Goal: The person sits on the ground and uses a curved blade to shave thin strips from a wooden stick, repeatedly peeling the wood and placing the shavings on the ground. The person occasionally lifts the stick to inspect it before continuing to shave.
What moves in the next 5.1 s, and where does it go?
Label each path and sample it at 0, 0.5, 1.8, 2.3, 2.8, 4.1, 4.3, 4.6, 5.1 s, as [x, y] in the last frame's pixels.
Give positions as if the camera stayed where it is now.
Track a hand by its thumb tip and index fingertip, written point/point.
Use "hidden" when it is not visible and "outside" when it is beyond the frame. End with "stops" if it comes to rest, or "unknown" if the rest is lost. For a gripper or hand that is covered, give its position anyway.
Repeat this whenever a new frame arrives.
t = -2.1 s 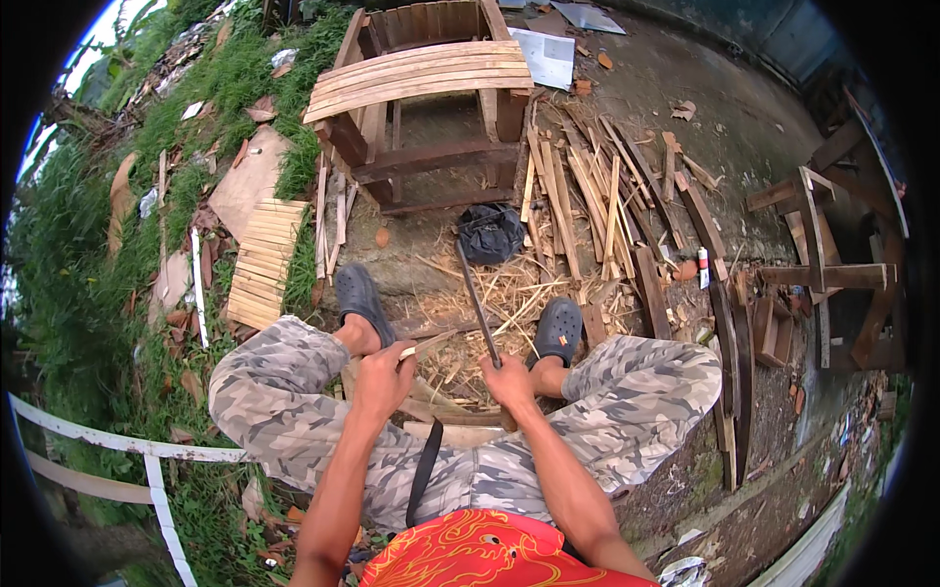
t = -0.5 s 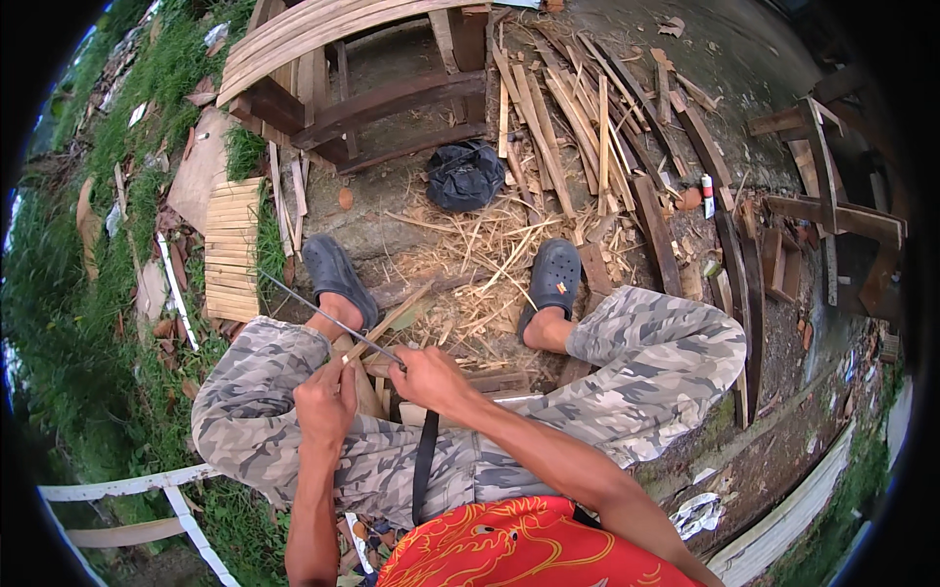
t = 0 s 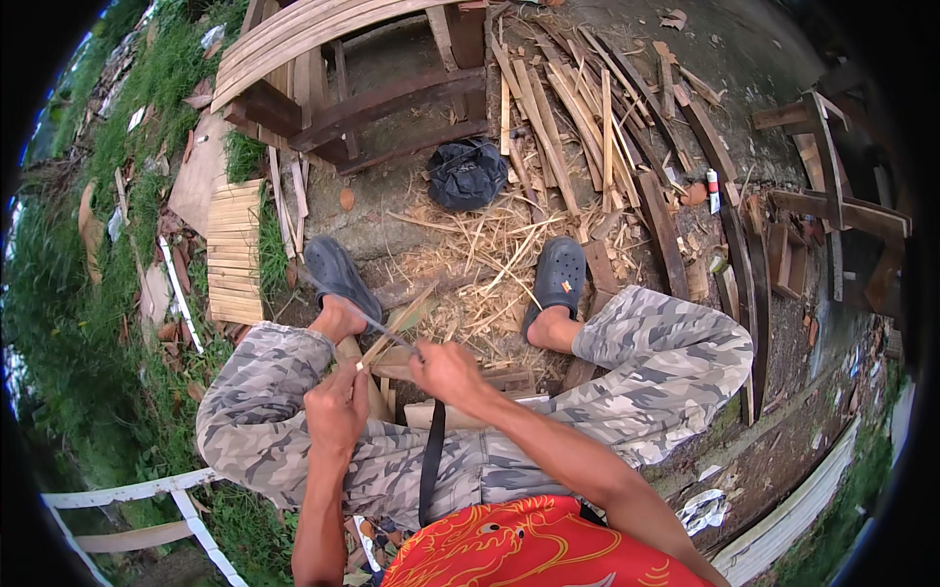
long machete blade: [364, 317] [371, 315] [384, 299] [407, 303] [386, 300] [357, 308] [391, 301] stops
right hand: [412, 359]/[420, 357] [424, 349]/[428, 345] [433, 351]/[439, 353] [437, 345]/[444, 343] [437, 336]/[446, 338] [420, 340]/[427, 338] [431, 341]/[435, 341] stops

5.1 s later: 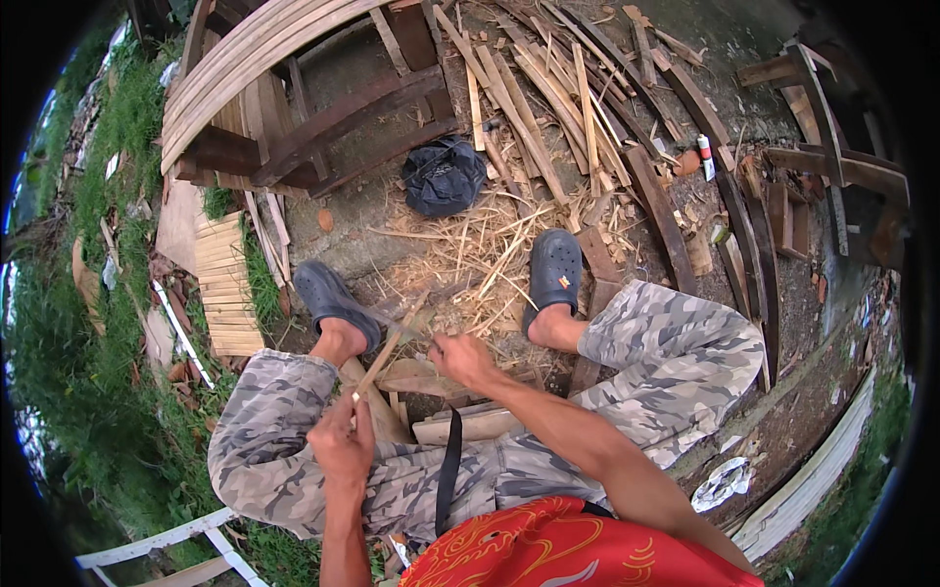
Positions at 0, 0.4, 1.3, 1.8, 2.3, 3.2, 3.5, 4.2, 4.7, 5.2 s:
long machete blade: [388, 321] [386, 323] [394, 304] [367, 344] [369, 342] [397, 310] [398, 301] [399, 280] [400, 300] [376, 327]
flat bamboo strip: [388, 348] [389, 350] [372, 350] [369, 355] [366, 354] [366, 343] [366, 345] [374, 337] [372, 342] [379, 333]
left hand: [358, 402]/[351, 389] [362, 400]/[356, 389] [347, 379]/[336, 370] [340, 384]/[332, 371] [343, 377]/[331, 364] [348, 363]/[330, 349] [351, 358]/[331, 341] [353, 345]/[374, 352] [353, 347]/[374, 348] [353, 344]/[362, 341]
right hand: [436, 351]/[442, 351] [446, 337]/[451, 335] [429, 343]/[440, 342] [415, 367]/[425, 362] [419, 367]/[425, 362] [428, 344]/[435, 344] [431, 340]/[439, 342] [416, 339]/[435, 345] [432, 340]/[442, 342] [428, 344]/[437, 344]

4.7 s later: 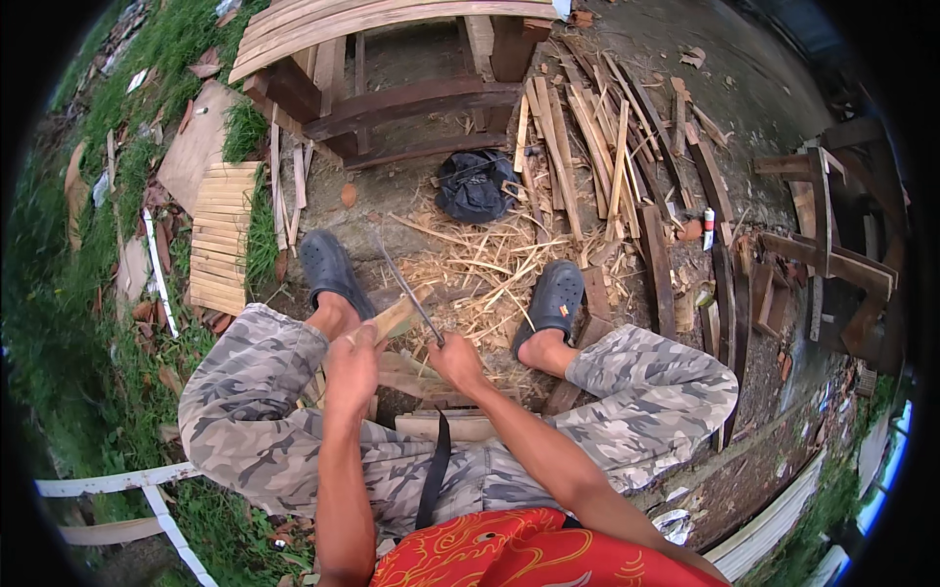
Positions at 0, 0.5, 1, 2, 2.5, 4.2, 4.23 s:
long machete blade: [408, 291] [378, 312] [406, 292] [416, 297] [436, 302] [415, 297] [414, 296]
flat bamboo strip: [385, 323] [393, 315] [391, 311] [407, 300] [406, 299] [391, 309] [390, 309]
left hand: [367, 322]/[383, 329] [368, 319]/[370, 320] [363, 313]/[371, 308] [373, 287]/[376, 297] [365, 292]/[371, 302] [344, 310]/[357, 314] [343, 311]/[357, 315]

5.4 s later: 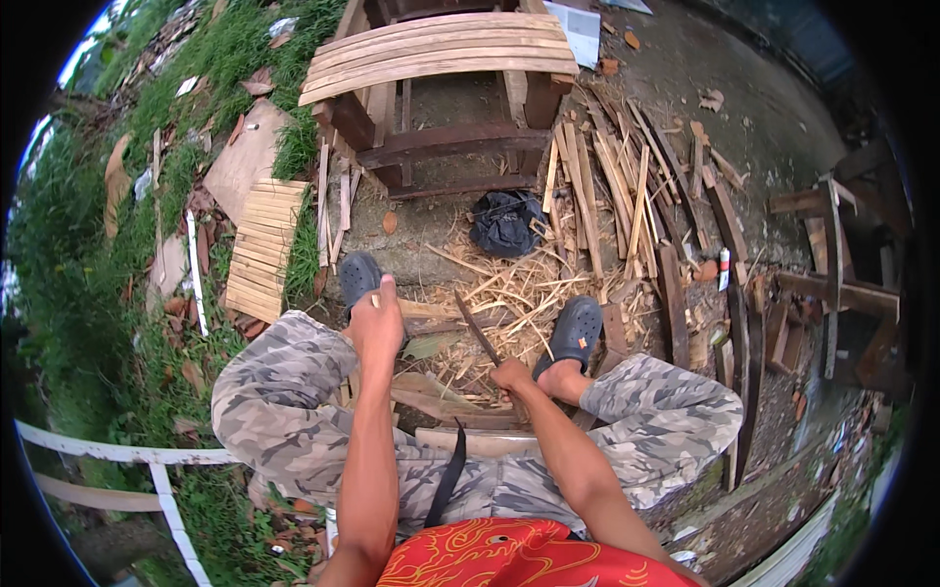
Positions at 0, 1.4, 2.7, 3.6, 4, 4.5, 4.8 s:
long machete blade: [479, 332] [517, 224] [518, 204] [430, 327] [416, 317] [415, 314] [424, 322]
flat bamboo strip: [417, 310] [433, 348] [428, 328] [426, 354] [423, 349] stops
left hand: [389, 279]/[388, 296] [432, 364]/[430, 362] [407, 339]/[399, 326] [401, 345]/[419, 360] [394, 347]/[414, 357] [388, 339]/[408, 351] [386, 336]/[404, 346]
right hand: [490, 376]/[493, 382] [547, 300]/[572, 316] [517, 297]/[531, 295] [455, 383]/[471, 386] [440, 372]/[448, 378] stops

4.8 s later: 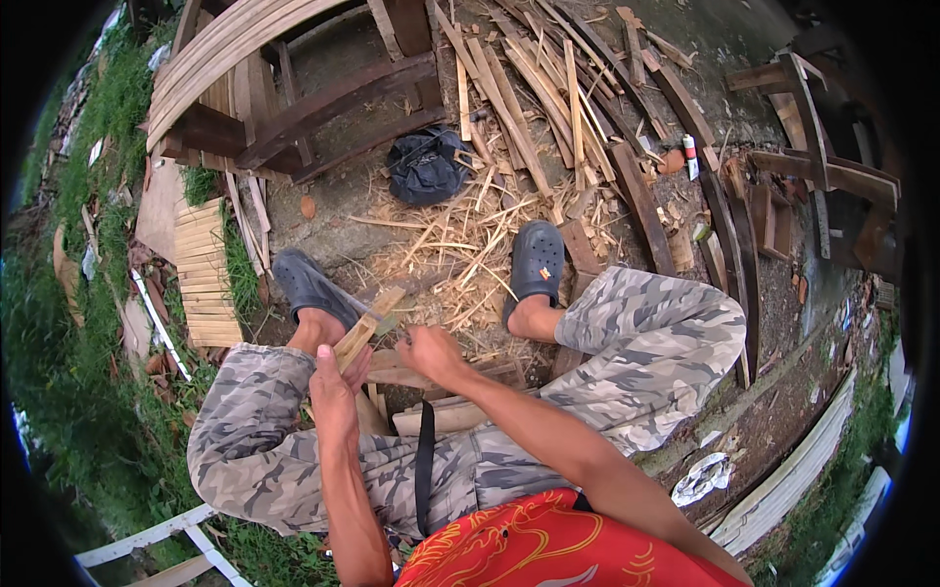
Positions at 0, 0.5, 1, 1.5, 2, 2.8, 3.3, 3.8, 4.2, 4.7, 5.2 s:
long machete blade: [363, 305] [353, 319] [393, 301] [411, 307] [403, 306] [327, 343] [358, 315] [337, 343] [396, 303] [369, 318] [404, 306]
left hand: [315, 344]/[346, 341] [310, 338]/[332, 331] [293, 334]/[325, 329] [296, 357]/[326, 349] [325, 375]/[352, 365] [320, 387]/[346, 401] [335, 385]/[347, 410] [330, 383]/[347, 402] [330, 379]/[346, 389] [320, 363]/[349, 370] [316, 361]/[343, 360]
right hand: [394, 347]/[406, 348] [401, 348]/[414, 345] [434, 322]/[443, 321] [454, 334]/[458, 332] [444, 335]/[452, 334] [391, 360]/[402, 353] [412, 343]/[423, 343] [412, 349]/[420, 347] [431, 331]/[441, 330] [434, 330]/[443, 330] [449, 335]/[457, 334]

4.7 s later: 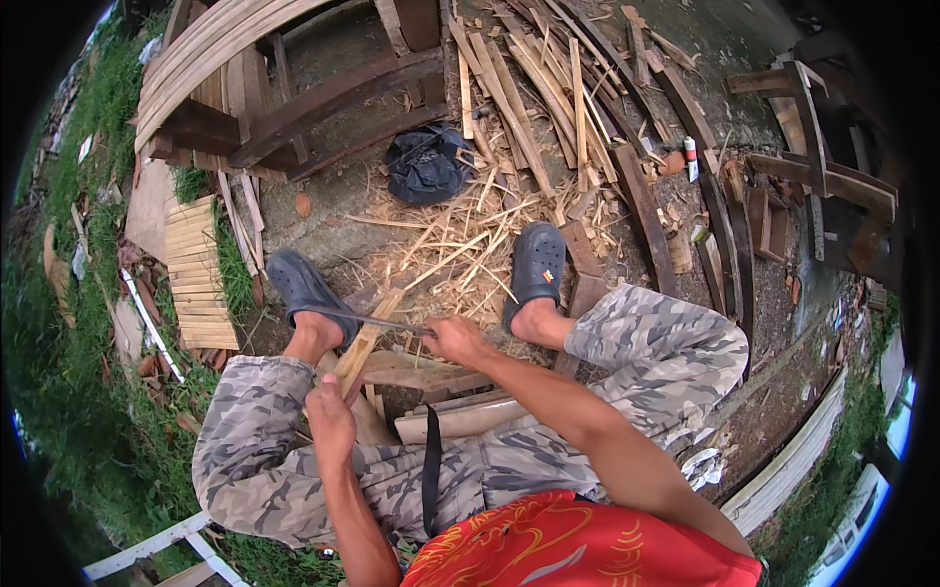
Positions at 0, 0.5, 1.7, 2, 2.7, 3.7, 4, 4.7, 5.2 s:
long machete blade: [367, 320] [402, 307] [371, 342] [384, 334] [423, 300] [414, 268] [403, 286] [377, 329] [403, 305]
left hand: [322, 373]/[351, 378] [318, 371]/[344, 367] [355, 422]/[367, 396] [351, 420]/[362, 399] [349, 396]/[359, 377] [348, 371]/[361, 360] [344, 375]/[358, 369] [329, 389]/[349, 372] [325, 386]/[350, 376]

